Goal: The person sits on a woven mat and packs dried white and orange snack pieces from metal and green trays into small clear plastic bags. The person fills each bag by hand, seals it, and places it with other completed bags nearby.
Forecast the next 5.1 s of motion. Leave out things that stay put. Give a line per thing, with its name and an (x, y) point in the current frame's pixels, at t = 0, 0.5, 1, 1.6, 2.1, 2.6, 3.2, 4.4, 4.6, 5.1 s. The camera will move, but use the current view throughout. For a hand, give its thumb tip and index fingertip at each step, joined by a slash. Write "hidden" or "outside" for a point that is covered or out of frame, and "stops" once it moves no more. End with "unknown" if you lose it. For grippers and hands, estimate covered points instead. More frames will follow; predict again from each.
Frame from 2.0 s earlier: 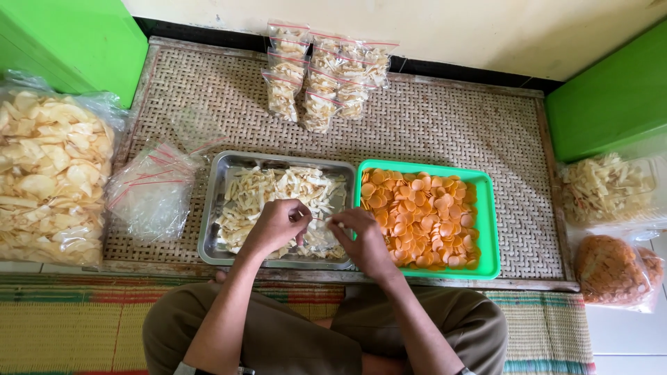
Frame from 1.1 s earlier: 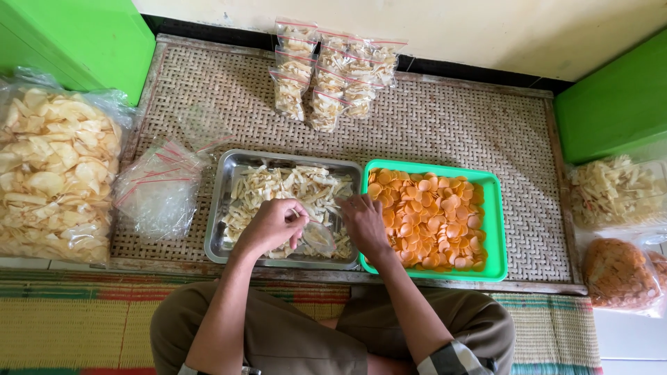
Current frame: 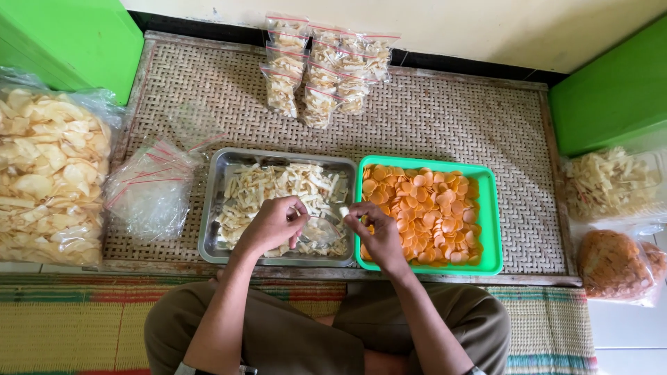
left hand: (310, 220)/(307, 221) (311, 216)/(313, 215) (314, 218)/(311, 219) (310, 222)/(304, 229) (314, 232)/(317, 230) (311, 232)/(312, 228) (311, 226)/(305, 227) (312, 231)/(307, 234) (314, 233)/(309, 237) (309, 226)/(304, 230)
right hand: (346, 219)/(349, 216) (327, 225)/(325, 223) (336, 233)/(331, 231) (334, 243)/(332, 247) (338, 248)/(330, 235) (328, 192)/(326, 187) (340, 197)/(337, 194) (342, 237)/(341, 231) (336, 241)/(333, 235) (327, 254)/(332, 258)

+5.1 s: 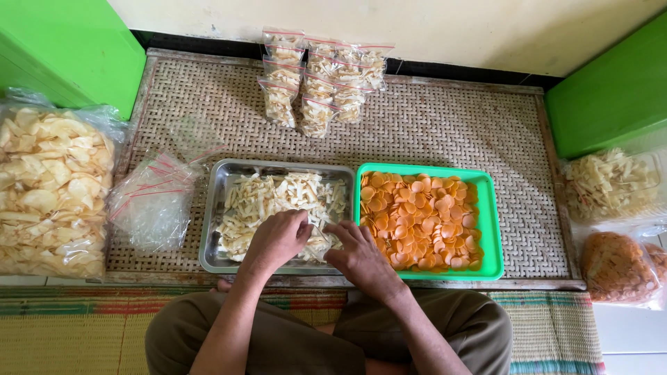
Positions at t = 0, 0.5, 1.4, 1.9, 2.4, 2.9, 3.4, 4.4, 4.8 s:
white snack piece: hidden hidden hidden hidden hidden hidden (342, 212) (332, 214) (327, 216)
left hand: (309, 230)/(304, 234) (309, 240)/(313, 238) (309, 242)/(314, 240) (308, 240)/(311, 238) (303, 243)/(310, 243) (300, 251)/(300, 245) (304, 243)/(300, 244) (309, 240)/(310, 237) (310, 230)/(310, 233)
right hand: (327, 257)/(332, 261) (345, 224)/(343, 213) (331, 224)/(331, 219) (331, 243)/(328, 241) (352, 219)/(349, 213) (333, 224)/(332, 223) (342, 222)/(343, 219) (316, 243)/(316, 245) (330, 225)/(326, 225)

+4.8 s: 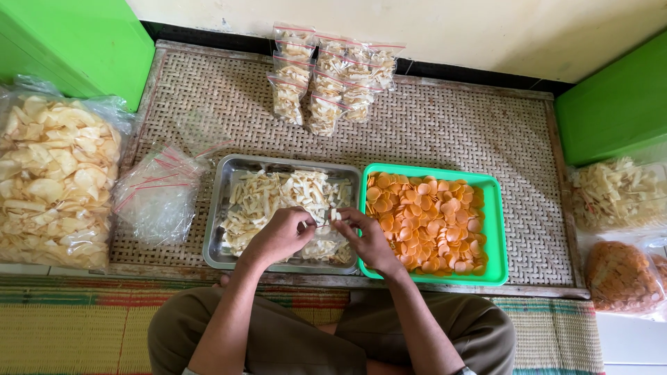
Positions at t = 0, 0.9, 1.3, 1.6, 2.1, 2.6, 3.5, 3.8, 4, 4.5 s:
left hand: (317, 228)/(316, 232) (318, 229)/(317, 231) (314, 230)/(313, 233) (310, 231)/(307, 231) (306, 245)/(308, 243) (310, 249)/(307, 248) (316, 240)/(312, 241) (316, 240)/(314, 239) stops
right hand: (337, 224)/(333, 224) (330, 232)/(329, 231) (332, 249)/(335, 252) (328, 263)/(333, 268) (343, 224)/(342, 216) (313, 223)/(315, 215) (354, 241)/(352, 239) (346, 240)/(343, 244) (337, 238)/(335, 244) (316, 239)/(321, 240)

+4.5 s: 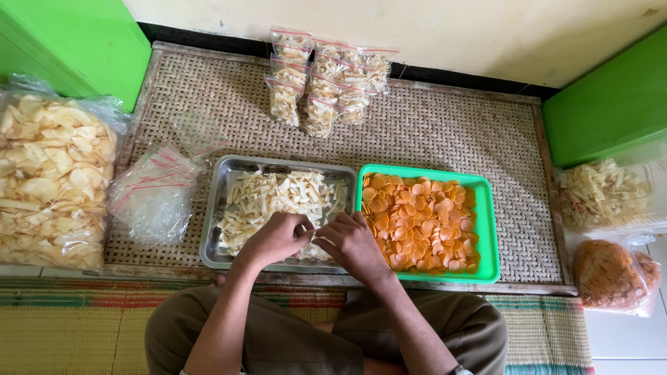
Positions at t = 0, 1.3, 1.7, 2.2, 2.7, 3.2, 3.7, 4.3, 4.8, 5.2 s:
small clear zip bag of white snacks: (316, 248) (315, 252) (315, 251) (320, 250) (324, 247) (322, 250) (325, 254) (321, 255) (329, 256) (329, 256)
left hand: (315, 235)/(313, 236) (303, 245)/(304, 246) (303, 247)/(300, 248) (308, 244)/(306, 245) (315, 239)/(311, 238) (314, 241)/(314, 237) (316, 243)/(307, 252) (317, 240)/(310, 231) (316, 251)/(312, 249) (315, 253)/(308, 255)
right hand: (315, 239)/(319, 240) (354, 236)/(351, 229) (326, 233)/(324, 226) (329, 232)/(333, 232) (341, 243)/(337, 237) (332, 257)/(331, 244) (338, 256)/(338, 263) (332, 264)/(337, 266) (336, 222)/(334, 215) (315, 210)/(316, 198)

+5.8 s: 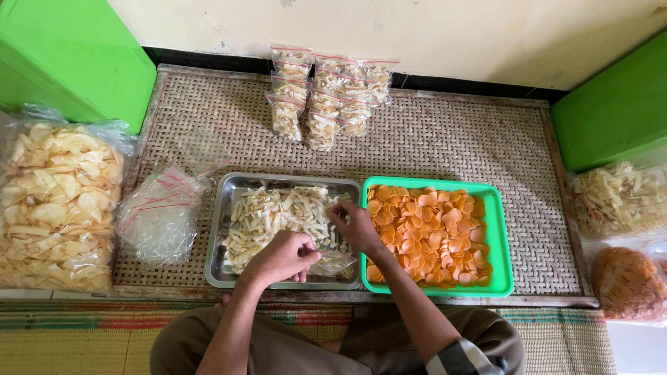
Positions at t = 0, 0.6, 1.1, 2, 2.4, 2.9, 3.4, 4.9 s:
white snack piece: (336, 209) (349, 255) hidden hidden hidden hidden hidden hidden
right hand: (328, 217)/(330, 217) (336, 259)/(339, 257) (341, 266)/(341, 259) (335, 273)/(344, 278) (341, 261)/(337, 246) (320, 237)/(319, 227) (327, 234)/(331, 234) (329, 273)/(335, 265)

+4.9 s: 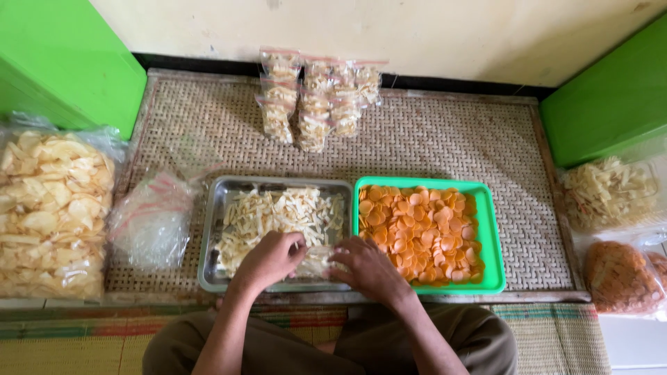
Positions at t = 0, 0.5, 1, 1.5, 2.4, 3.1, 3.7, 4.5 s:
left hand: (307, 252)/(306, 256) (303, 244)/(300, 242) (301, 270)/(300, 268) (300, 265)/(298, 264) (304, 256)/(301, 257) (303, 259)/(303, 261) (303, 260)/(298, 263) (307, 256)/(304, 259)
right hand: (323, 273)/(330, 265) (329, 271)/(339, 276) (325, 247)/(326, 240) (308, 238)/(314, 235) (344, 230)/(341, 231) (341, 244)/(340, 236) (339, 244)/(340, 244) (322, 281)/(324, 265)

